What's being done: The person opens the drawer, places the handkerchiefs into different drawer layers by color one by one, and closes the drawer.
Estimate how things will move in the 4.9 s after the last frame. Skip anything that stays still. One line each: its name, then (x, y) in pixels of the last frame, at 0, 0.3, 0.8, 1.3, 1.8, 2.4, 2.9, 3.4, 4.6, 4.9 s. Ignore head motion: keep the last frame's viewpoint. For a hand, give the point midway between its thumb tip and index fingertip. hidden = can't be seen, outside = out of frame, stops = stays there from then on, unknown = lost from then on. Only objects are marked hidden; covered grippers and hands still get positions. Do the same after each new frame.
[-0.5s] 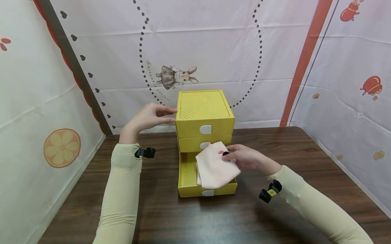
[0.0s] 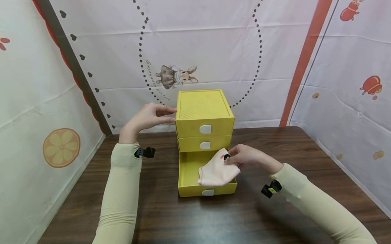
pale pink handkerchief: (218, 169) (217, 170) (210, 169) (210, 170) (209, 171) stops
right hand: (222, 162) (225, 165) (220, 162) (222, 163) (220, 165) (223, 164) (226, 166) (221, 171) (217, 201) (213, 203)

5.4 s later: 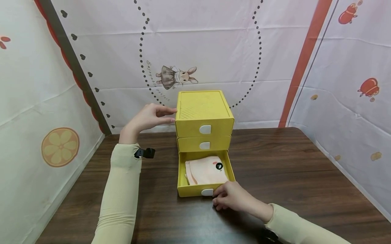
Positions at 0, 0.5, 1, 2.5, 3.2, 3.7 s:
pale pink handkerchief: (206, 171) (206, 167) (205, 161) (205, 154) hidden hidden
yellow drawer with white tab: (206, 186) (206, 180) (206, 174) (204, 162) (204, 160) (203, 157)
right hand: (210, 202) (210, 194) (207, 184) (205, 170) (204, 167) (204, 164)

